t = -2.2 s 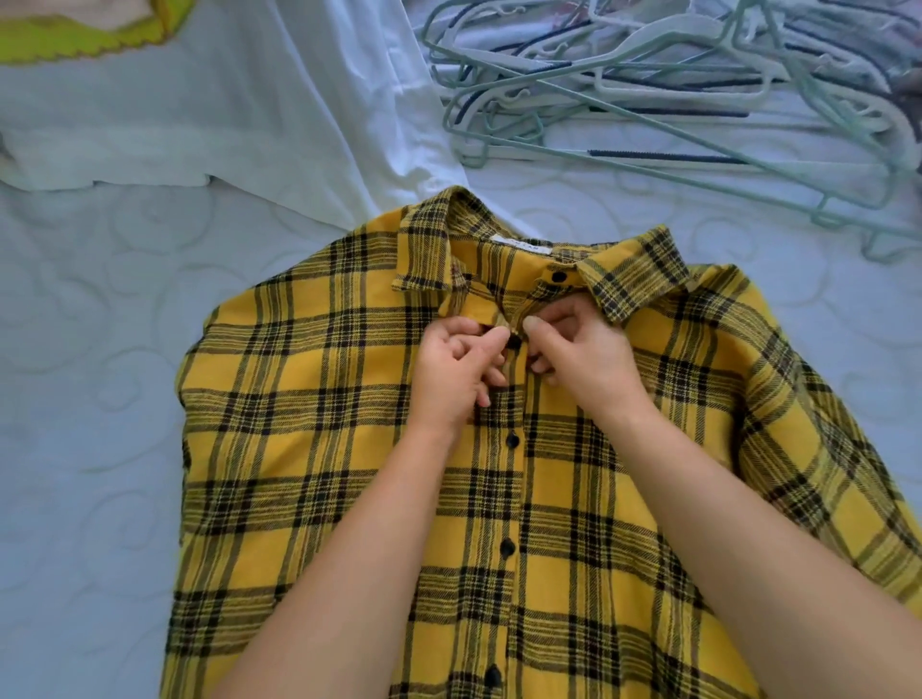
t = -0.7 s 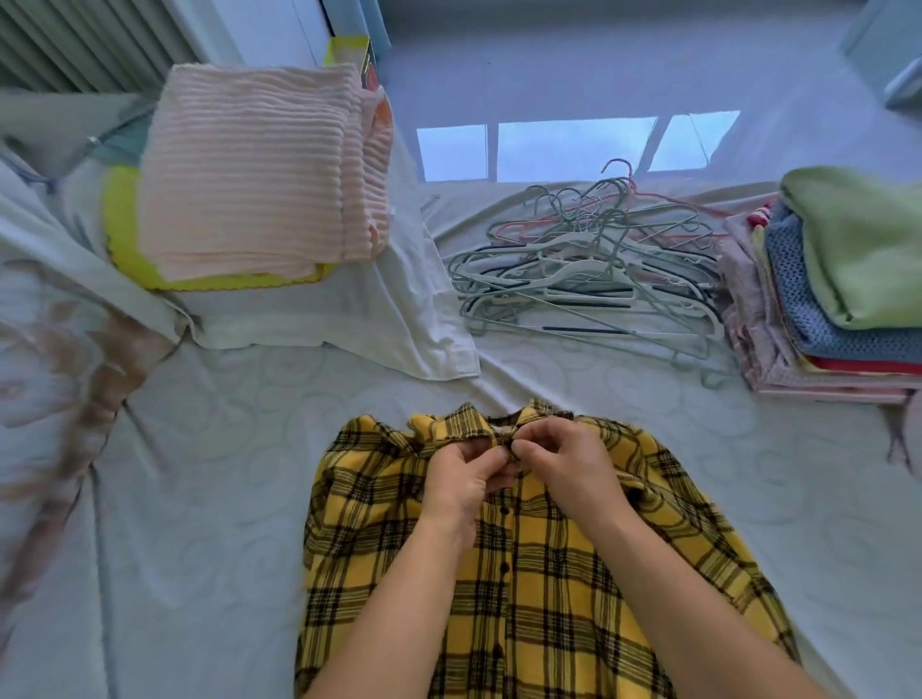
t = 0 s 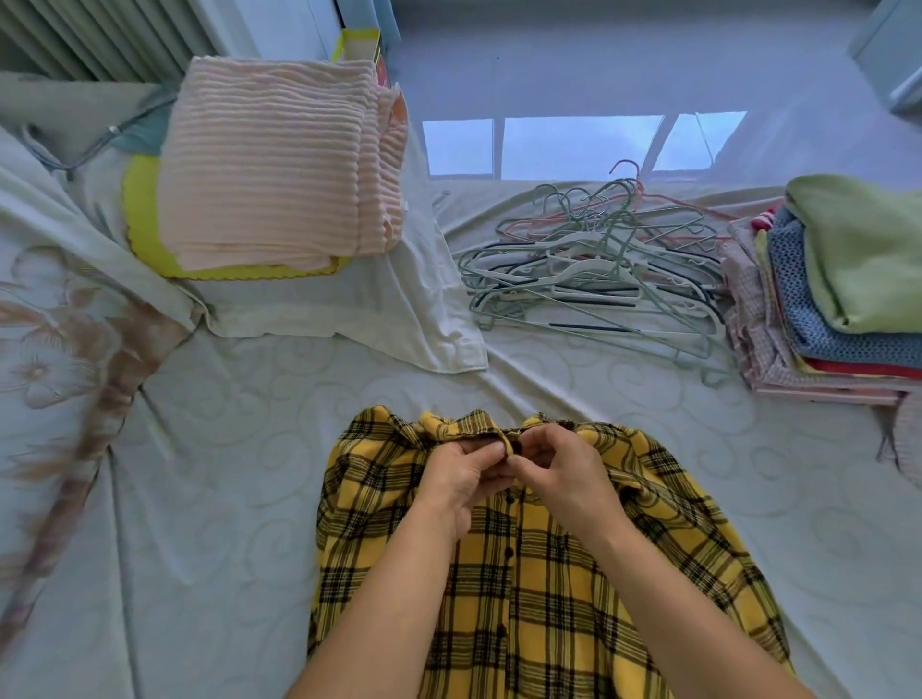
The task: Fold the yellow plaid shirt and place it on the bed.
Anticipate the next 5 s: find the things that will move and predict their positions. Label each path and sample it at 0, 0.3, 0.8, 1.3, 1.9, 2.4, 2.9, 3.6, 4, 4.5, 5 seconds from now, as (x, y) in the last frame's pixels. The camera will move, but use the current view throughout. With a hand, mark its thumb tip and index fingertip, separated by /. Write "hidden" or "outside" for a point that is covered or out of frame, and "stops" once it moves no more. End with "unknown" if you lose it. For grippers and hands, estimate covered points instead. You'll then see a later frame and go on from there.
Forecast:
yellow plaid shirt: (521, 576) (522, 575) (522, 577) (523, 570) (531, 582) (514, 583) outside hidden hidden hidden hidden
left hand: (506, 447)/(514, 443) (516, 439)/(522, 438) (518, 439)/(528, 441) (487, 461)/(492, 456) (424, 427)/(431, 422) (325, 398)/(337, 407) (38, 470)/(34, 517) unknown
right hand: (506, 453)/(516, 438) (516, 443)/(522, 434) (521, 448)/(529, 444) (557, 454)/(554, 456) (602, 455)/(606, 464) (612, 515)/(615, 423) outside unknown

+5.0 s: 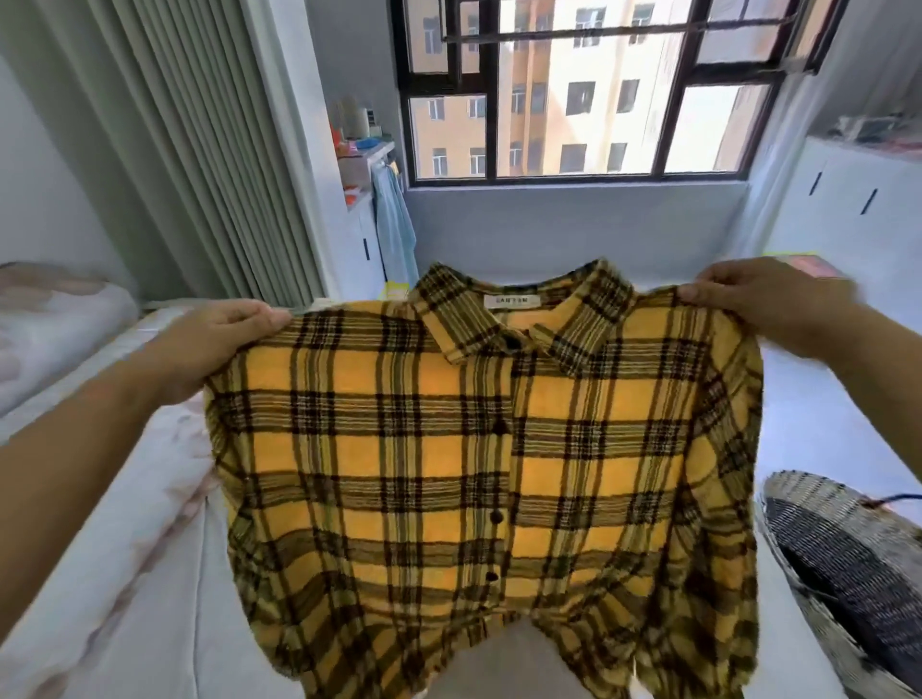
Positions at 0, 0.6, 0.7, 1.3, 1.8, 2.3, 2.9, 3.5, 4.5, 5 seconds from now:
yellow plaid shirt: (497, 476) (456, 297) (452, 276) (454, 418) (465, 531) (467, 526) (465, 513) (471, 510) (416, 526) hidden
left hand: (294, 315)/(302, 334) (348, 180)/(341, 193) (339, 177)/(335, 193) (355, 440)/(355, 446) unknown
right hand: (673, 289)/(684, 310) (579, 145)/(589, 161) (576, 141)/(584, 154) (556, 414)/(561, 433) (542, 670)/(556, 697) (540, 512)/(540, 519) (571, 438)/(567, 438) (540, 469)/(559, 460) (387, 438)/(380, 432) unknown

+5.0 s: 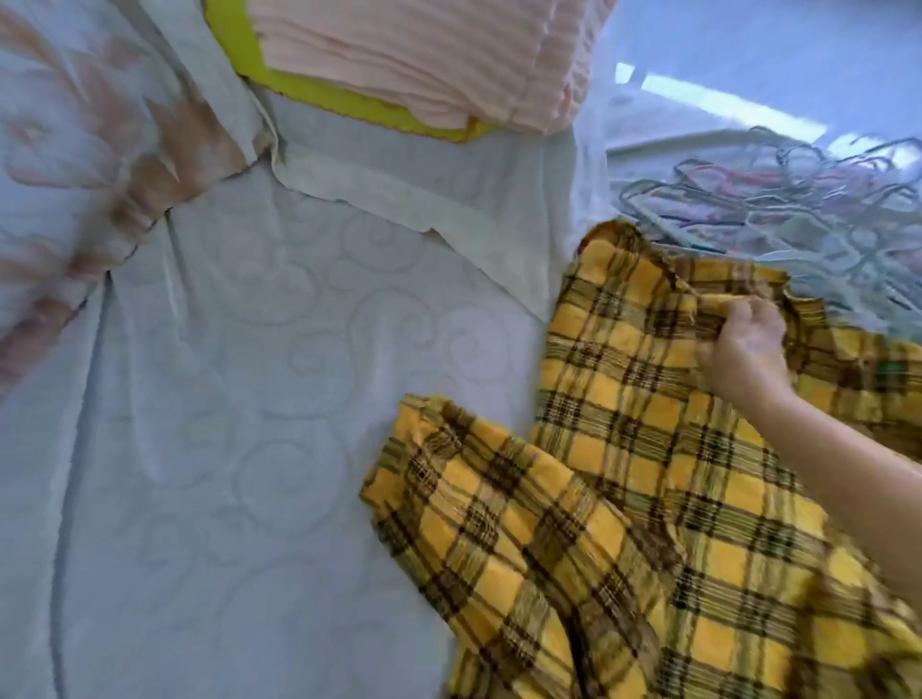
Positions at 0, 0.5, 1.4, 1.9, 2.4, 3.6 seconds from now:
yellow plaid shirt: hidden hidden (733, 601) hidden hidden (723, 575)

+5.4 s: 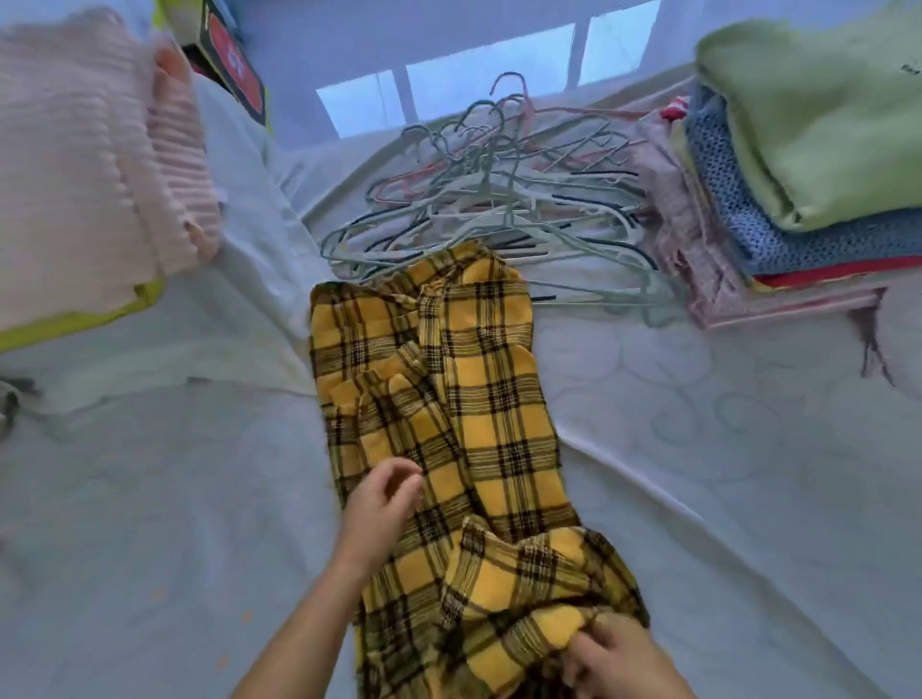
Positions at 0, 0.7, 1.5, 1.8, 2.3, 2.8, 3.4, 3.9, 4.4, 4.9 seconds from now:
yellow plaid shirt: (461, 497) (443, 565) (464, 550) (466, 531) (476, 493) (452, 486) (464, 495) (467, 525) (468, 534) (468, 534)
left hand: (419, 475)/(424, 475) (460, 601)/(458, 577) (414, 541)/(413, 532) (408, 464)/(396, 453) (456, 448)/(456, 435) (391, 468)/(391, 450) (418, 483)/(407, 474) (382, 504)/(392, 513) (487, 584)/(463, 523) (423, 525)/(386, 471)
right hand: (555, 622)/(582, 653) (475, 416)/(499, 411) outside (540, 492)/(532, 495) (444, 324)/(449, 326) (426, 368)/(444, 364) (446, 432)/(455, 383) (486, 457)/(496, 407) (547, 639)/(547, 575) (493, 469)/(534, 406)

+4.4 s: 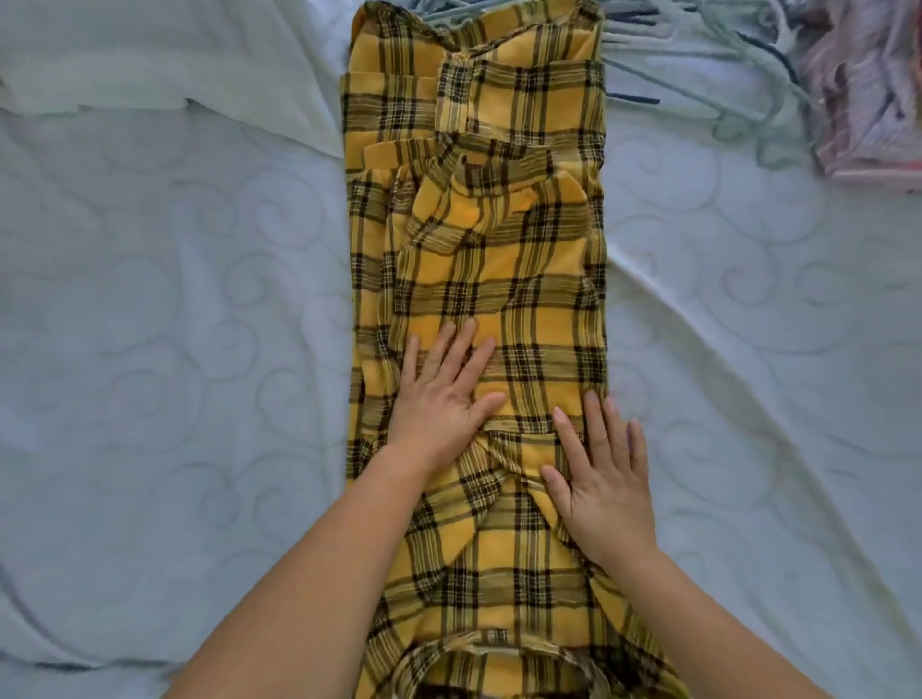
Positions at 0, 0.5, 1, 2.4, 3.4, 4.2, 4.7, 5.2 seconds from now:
yellow plaid shirt: (483, 360) (483, 360) (491, 277) (493, 425) (477, 399) (465, 334) (485, 349) (490, 353)
left hand: (503, 389)/(488, 331) (452, 307)/(419, 242) (470, 218)/(463, 166) (486, 342)/(473, 285) (306, 374)/(351, 409) (338, 309)/(342, 322) (374, 330)/(341, 319) (435, 196)/(404, 196)
right hand: (549, 455)/(563, 401) (546, 267)/(611, 209) (545, 149)/(598, 133) (496, 326)/(502, 280) (654, 327)/(596, 381) (551, 240)/(599, 230) (632, 233)/(628, 243) (543, 211)/(568, 212)

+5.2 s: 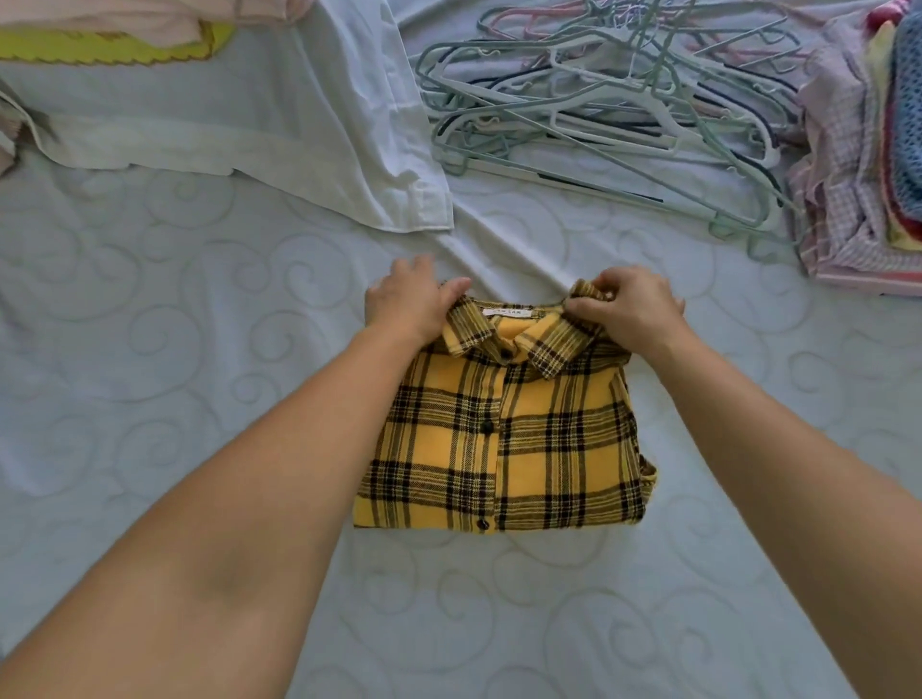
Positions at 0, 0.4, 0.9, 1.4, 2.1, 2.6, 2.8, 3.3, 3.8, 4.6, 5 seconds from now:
yellow plaid shirt: (504, 421) (499, 413) (491, 413) (500, 417) (501, 420) (513, 497) (551, 602) outside hidden hidden outside
left hand: (462, 273)/(430, 268) (439, 301)/(413, 272) (472, 381)/(456, 324) (387, 443)/(382, 460) (418, 395)/(377, 363) (385, 479)/(403, 483) (394, 578)/(383, 547) outside unknown
right hand: (560, 296)/(582, 296) (580, 273)/(601, 247) (597, 393)/(615, 359) (625, 439)/(618, 465) (575, 392)/(615, 355) (617, 535)/(602, 541) (688, 658)/(649, 623) outside unknown

